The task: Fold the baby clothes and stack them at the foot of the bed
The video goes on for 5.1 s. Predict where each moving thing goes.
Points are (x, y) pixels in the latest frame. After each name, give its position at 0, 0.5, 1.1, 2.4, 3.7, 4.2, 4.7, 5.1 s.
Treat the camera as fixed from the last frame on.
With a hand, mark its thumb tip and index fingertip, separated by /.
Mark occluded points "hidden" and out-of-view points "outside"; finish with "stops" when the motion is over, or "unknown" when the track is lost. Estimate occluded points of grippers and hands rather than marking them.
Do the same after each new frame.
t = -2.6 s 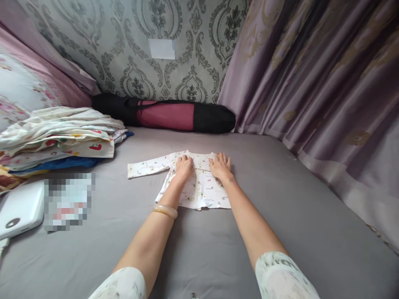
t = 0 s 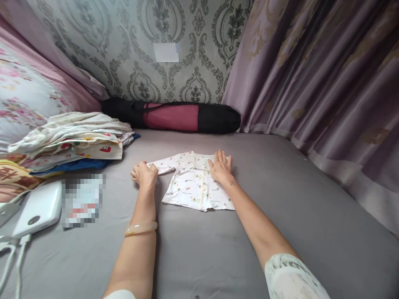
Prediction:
left hand: (152, 164)/(148, 164) (144, 168)/(136, 169) (142, 156)/(140, 158) (183, 147)/(187, 147) (182, 171)/(183, 164) (181, 171)/(178, 171) (181, 171)/(180, 167) (176, 171)/(177, 170)
right hand: (210, 160)/(216, 153) (190, 166)/(195, 158) (178, 165)/(180, 163) (208, 148)/(195, 157) (216, 161)/(214, 155) (193, 165)/(197, 158) (187, 153)/(185, 151) (184, 153)/(182, 150)

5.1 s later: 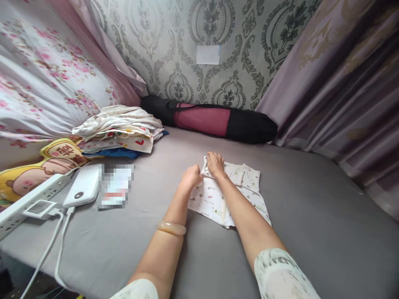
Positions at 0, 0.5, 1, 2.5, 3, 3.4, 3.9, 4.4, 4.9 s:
left hand: (199, 176)/(200, 175) (204, 173)/(202, 174) (200, 172)/(202, 171) (224, 173)/(220, 162) (225, 182)/(224, 171) (224, 206)/(224, 188) (220, 211)/(219, 193) (216, 214)/(215, 195) (191, 194)/(189, 186)
right hand: (209, 158)/(207, 155) (209, 161)/(204, 160) (204, 164)/(204, 156) (237, 174)/(242, 167) (230, 183)/(228, 172) (227, 203)/(226, 187) (224, 214)/(223, 194) (221, 221)/(219, 201) (271, 217)/(268, 204)

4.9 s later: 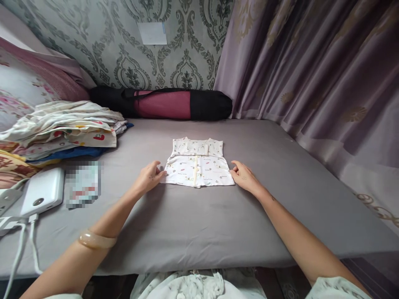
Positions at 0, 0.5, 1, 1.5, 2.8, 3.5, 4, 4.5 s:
white patterned baby shirt: (198, 162) (198, 161) (198, 161) (197, 151) (200, 148) stops
left hand: (165, 171)/(163, 166) (168, 174)/(172, 168) (165, 175)/(172, 172) (172, 155)/(176, 155) (174, 142)/(174, 139) (196, 148)/(195, 142) (193, 148)/(190, 141) (184, 148)/(180, 141)
right hand: (232, 170)/(230, 162) (237, 183)/(222, 173) (229, 178)/(216, 174) (222, 155)/(217, 154) (224, 143)/(226, 144) (198, 149)/(195, 142) (201, 148)/(202, 141) (213, 148)/(214, 142)

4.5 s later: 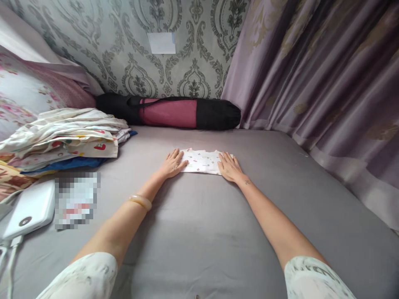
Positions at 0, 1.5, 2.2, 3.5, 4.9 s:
left hand: (187, 161)/(184, 153) (200, 164)/(197, 154) (201, 164)/(199, 157) (178, 160)/(176, 154) (177, 158)/(177, 152)

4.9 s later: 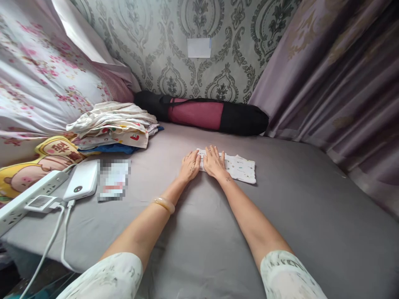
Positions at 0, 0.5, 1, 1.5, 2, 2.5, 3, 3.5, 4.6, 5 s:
white patterned baby shirt: (226, 166) (226, 166) (226, 166) (226, 166) (226, 166) (226, 166) (224, 166) (224, 166) (229, 180) (224, 186)
left hand: (199, 157)/(199, 151) (205, 164)/(206, 159) (208, 166)/(208, 158) (209, 167)/(210, 162) (208, 167)/(209, 162) (208, 161)/(206, 160) (203, 154)/(204, 153) (203, 155)/(203, 153) (197, 169)/(203, 170) (192, 186)/(201, 188)
right hand: (205, 156)/(206, 148) (210, 160)/(209, 153) (217, 162)/(219, 156) (226, 165)/(228, 158) (236, 164)/(239, 157) (239, 168)/(240, 162) (244, 164)/(243, 161) (243, 165)/(244, 163) (260, 186)/(249, 182) (260, 202)/(245, 196)

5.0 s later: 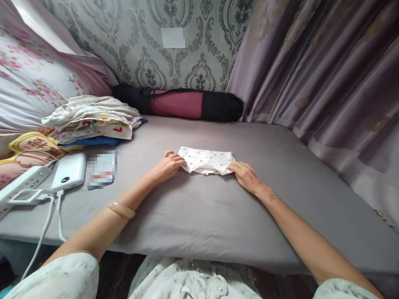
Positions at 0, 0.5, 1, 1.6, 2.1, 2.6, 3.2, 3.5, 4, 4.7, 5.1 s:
left hand: (179, 165)/(188, 167) (194, 155)/(196, 150) (205, 163)/(204, 153) (196, 157)/(193, 151) (202, 157)/(200, 150) (207, 166)/(205, 154) (196, 158)/(193, 151) (192, 158)/(190, 150) (186, 157)/(186, 150) stops
right hand: (237, 172)/(226, 169) (224, 159)/(217, 153) (208, 161)/(207, 152) (199, 158)/(200, 151) (208, 155)/(208, 146) (210, 161)/(210, 153) (219, 159)/(223, 153) (221, 159)/(225, 151) (218, 158)/(220, 150) (208, 156)/(210, 149) (201, 158)/(203, 151)

